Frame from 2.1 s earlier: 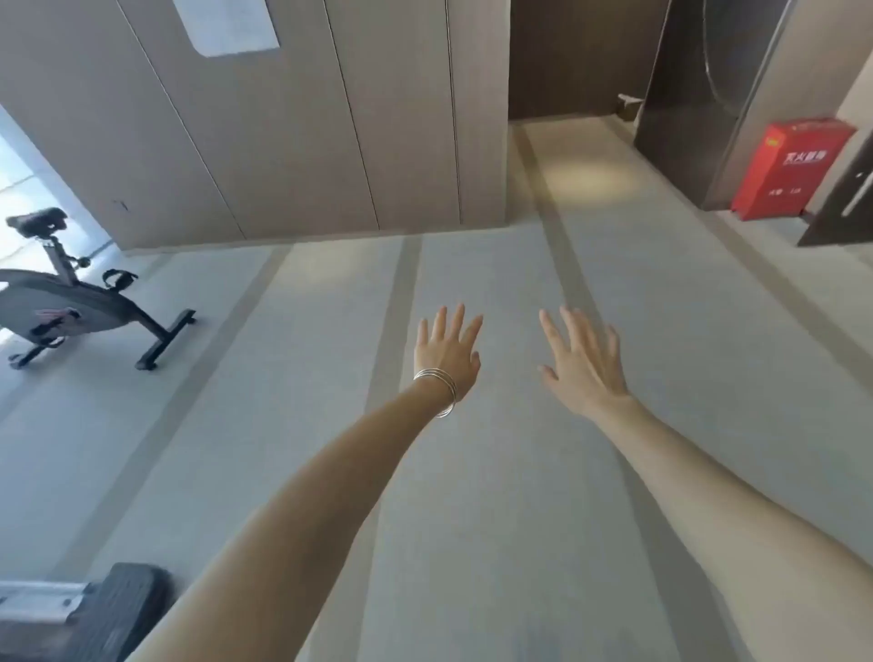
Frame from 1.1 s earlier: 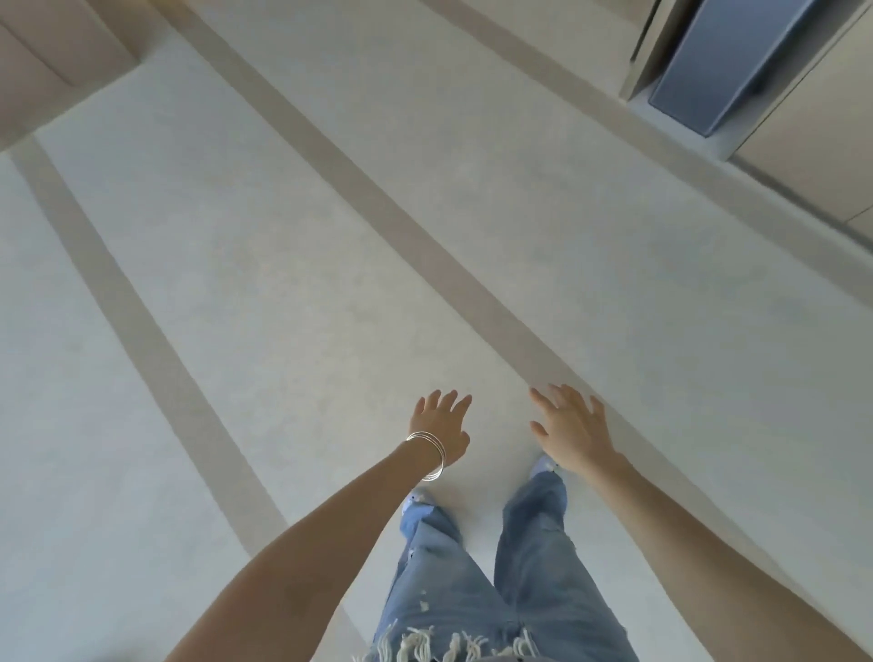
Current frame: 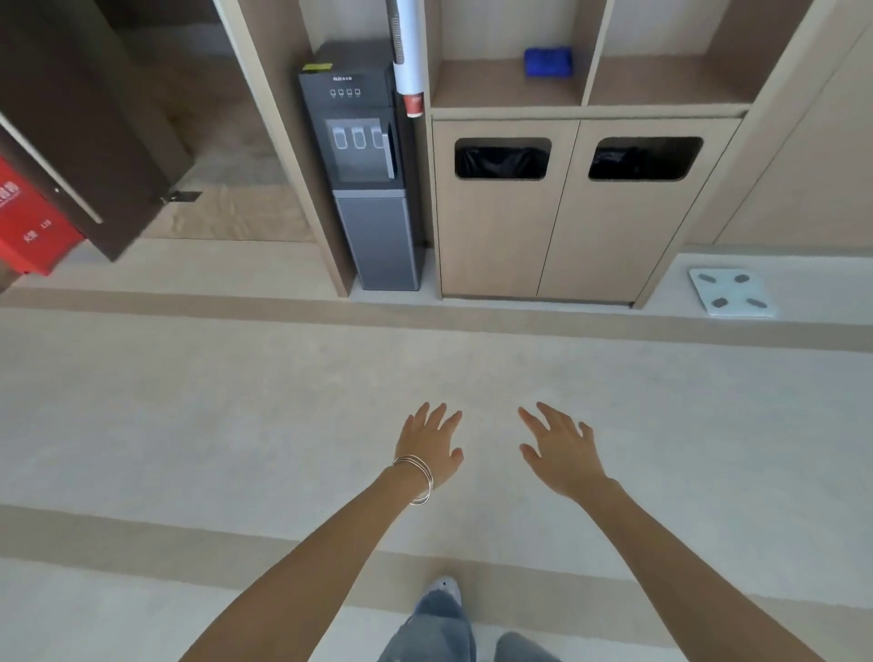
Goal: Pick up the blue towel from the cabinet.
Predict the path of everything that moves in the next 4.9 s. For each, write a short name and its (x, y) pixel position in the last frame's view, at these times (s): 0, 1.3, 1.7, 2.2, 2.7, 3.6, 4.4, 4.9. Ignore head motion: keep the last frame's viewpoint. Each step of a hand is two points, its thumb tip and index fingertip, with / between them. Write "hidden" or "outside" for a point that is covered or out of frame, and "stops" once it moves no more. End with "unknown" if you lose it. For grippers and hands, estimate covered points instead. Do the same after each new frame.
blue towel: (548, 63) (548, 63) (548, 63) (548, 63) (548, 63) (547, 59) (540, 83) (540, 85)
left hand: (457, 444)/(456, 405) (556, 246)/(554, 225) (537, 171)/(540, 150) (516, 141)/(517, 121) (522, 105)/(519, 88) (500, 99)/(495, 87) (512, 111)/(511, 101) (510, 112)/(508, 100)
right hand: (523, 439)/(523, 404) (597, 246)/(594, 237) (565, 180)/(565, 170) (540, 139)/(538, 130) (541, 94)/(539, 83) (544, 76)/(541, 66) (551, 102)/(540, 95) (542, 103)/(537, 93)

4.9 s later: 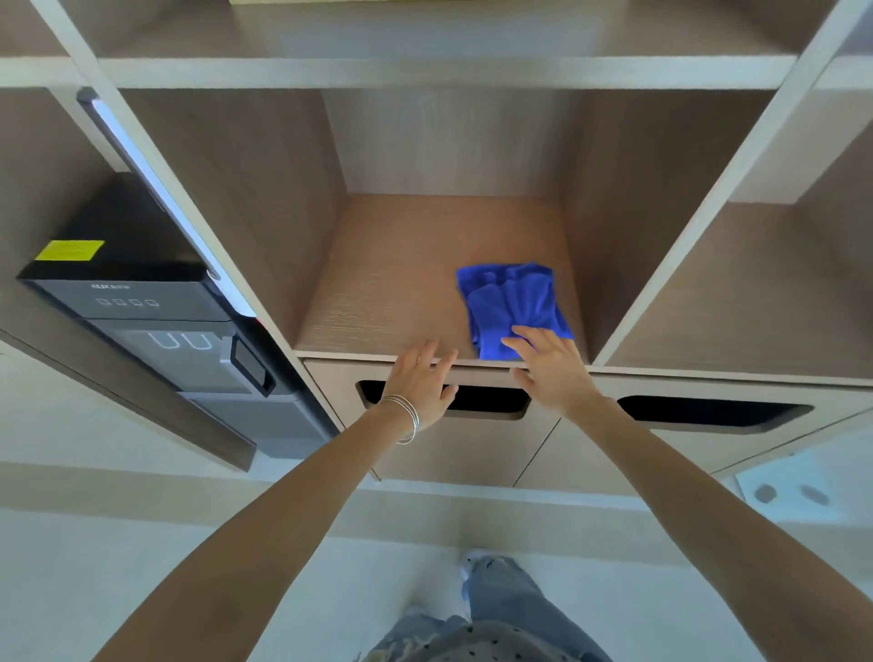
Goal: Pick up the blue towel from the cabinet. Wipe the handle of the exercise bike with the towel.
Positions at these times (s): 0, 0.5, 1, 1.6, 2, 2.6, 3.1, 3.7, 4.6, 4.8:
blue towel: (513, 308) (508, 300) (505, 301) (507, 310) (501, 320) (382, 408) outside outside hidden hidden
left hand: (452, 379)/(450, 343) (445, 344)/(435, 312) (440, 354)/(428, 322) (483, 361)/(478, 314) (462, 375)/(473, 348) (362, 468)/(350, 453) outside outside unknown
right hand: (516, 365)/(506, 334) (482, 331)/(485, 287) (468, 336)/(473, 292) (525, 372)/(508, 331) (515, 375)/(501, 349) (398, 418)/(376, 403) outside outside unknown

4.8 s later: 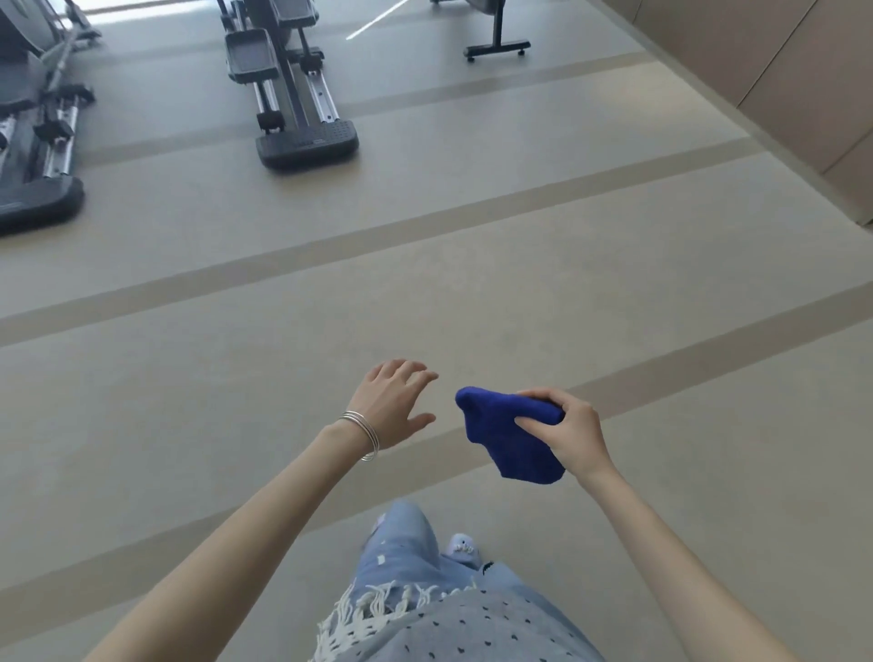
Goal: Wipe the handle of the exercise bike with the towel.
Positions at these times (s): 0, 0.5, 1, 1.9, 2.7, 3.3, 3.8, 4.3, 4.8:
blue towel: (510, 433) (446, 269) (420, 204) (462, 79) outside outside outside outside outside
left hand: (434, 411)/(436, 367) (388, 273)/(389, 243) (364, 207)/(367, 176) (409, 90)/(408, 65) (398, 14)/outside outside outside outside outside
right hand: (520, 420)/(515, 402) (456, 269)/(448, 253) (431, 196)/(423, 180) (467, 72)/(462, 60) outside outside outside outside outside

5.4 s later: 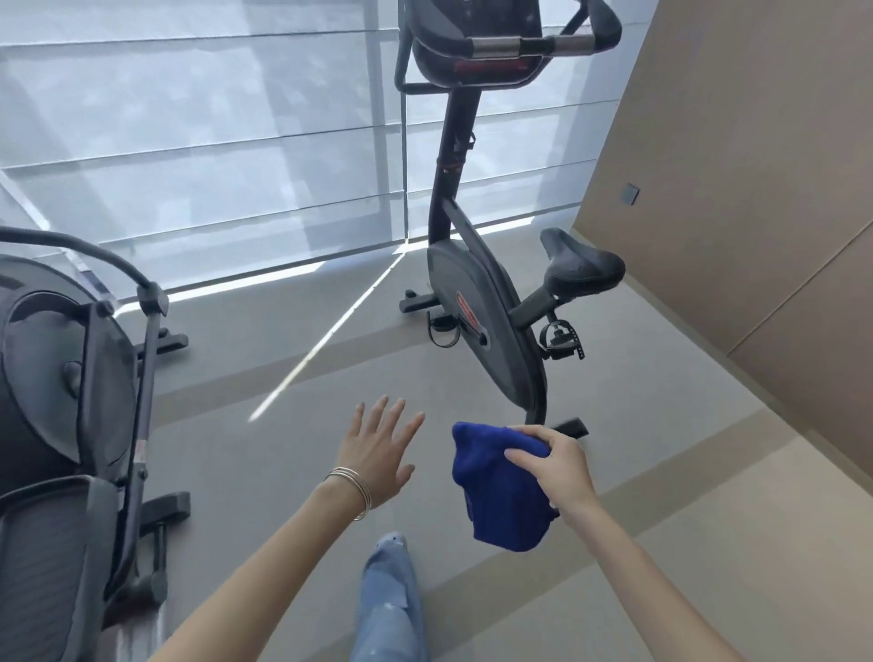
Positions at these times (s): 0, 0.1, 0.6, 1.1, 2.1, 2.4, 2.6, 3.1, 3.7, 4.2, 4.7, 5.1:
blue towel: (502, 483) (486, 434) (437, 304) (455, 186) (501, 24) (483, 47) (481, 43) (471, 44) (469, 51) (482, 55) (506, 65) (485, 62)
left hand: (414, 458)/(421, 404) (406, 414)/(414, 365) (390, 292)/(402, 255) (413, 192)/(425, 159) (460, 45)/(466, 20) (458, 40)/(454, 38) (458, 40)/(451, 39) stops
right hand: (510, 450)/(505, 434) (493, 406)/(486, 390) (447, 285)/(445, 268) (461, 173)/(461, 157) outside (479, 43)/(487, 30) (470, 44)/(477, 30) (472, 40)/(473, 25) (470, 42)/(472, 33) (487, 49)/(487, 38) (514, 52)/(516, 36) (493, 47)/(494, 37)

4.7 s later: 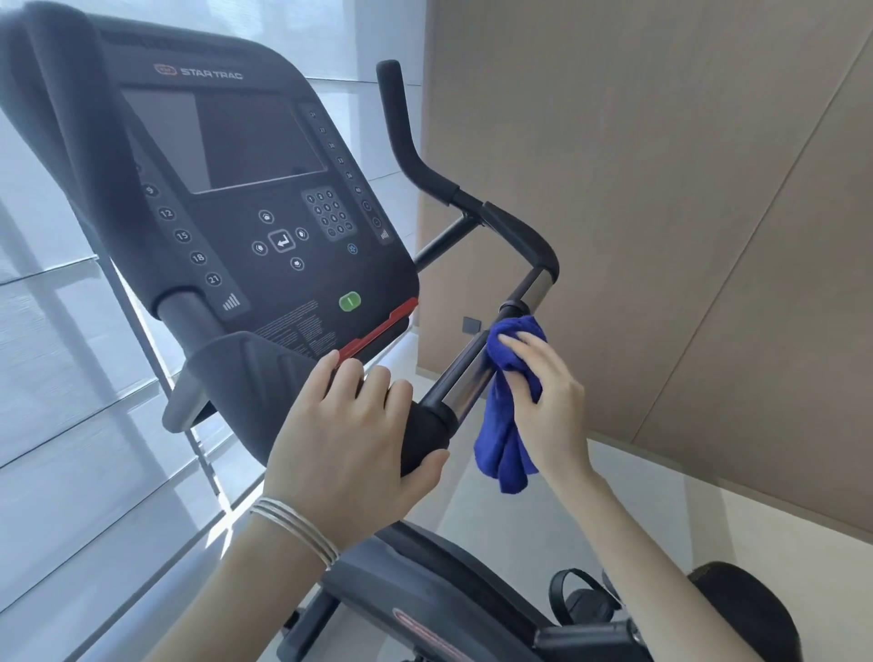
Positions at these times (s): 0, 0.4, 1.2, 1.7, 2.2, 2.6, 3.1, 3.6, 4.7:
blue towel: (507, 403) (491, 436) (481, 517) (479, 441) (464, 501) (524, 397) (481, 414) (474, 409) (476, 398)
right hand: (511, 372)/(499, 340) (494, 397)/(475, 368) (482, 485)/(477, 463) (483, 398)/(488, 382) (483, 442)/(486, 425) (534, 363)/(537, 347) (462, 399)/(448, 370) (462, 363)/(432, 361) (450, 368)/(445, 349)

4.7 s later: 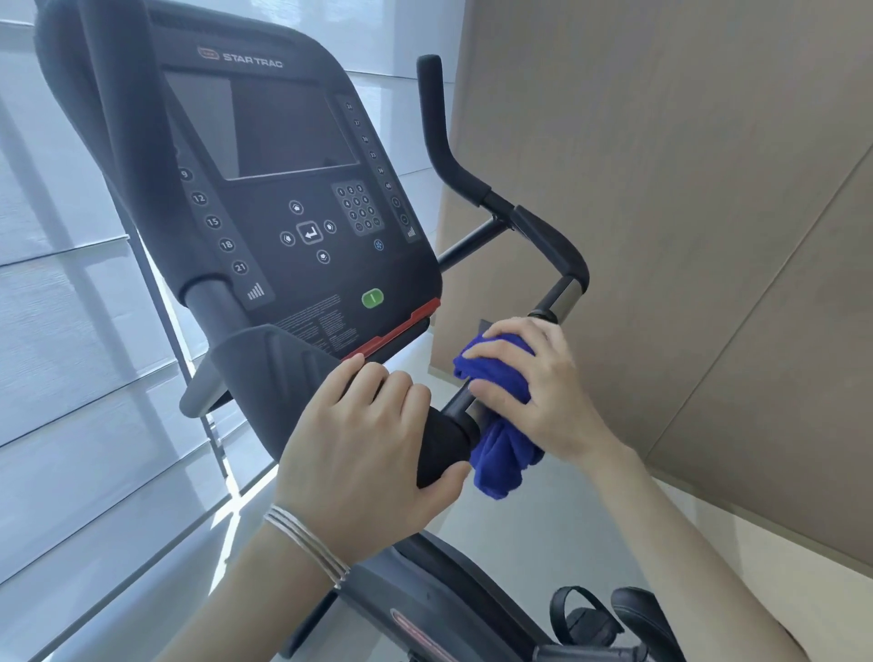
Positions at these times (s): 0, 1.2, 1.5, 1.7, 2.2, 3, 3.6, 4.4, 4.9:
blue towel: (499, 410) (555, 361) (576, 319) (564, 358) (561, 394) (558, 352) (578, 363) (573, 317) (561, 320)
left hand: (459, 450)/(400, 439) (536, 369)/(501, 326) (536, 341)/(520, 299) (532, 365)/(517, 330) (523, 366)/(511, 343) (524, 364)/(510, 341) (522, 364)/(505, 339) (528, 356)/(456, 343) (453, 369)/(385, 389)
right hand: (476, 377)/(470, 356) (563, 338)/(542, 316) (586, 309)/(573, 282) (572, 333)/(555, 306) (563, 372)/(557, 346) (558, 331)/(570, 311) (581, 340)/(583, 324) (552, 285)/(541, 287) (554, 291)/(554, 282)

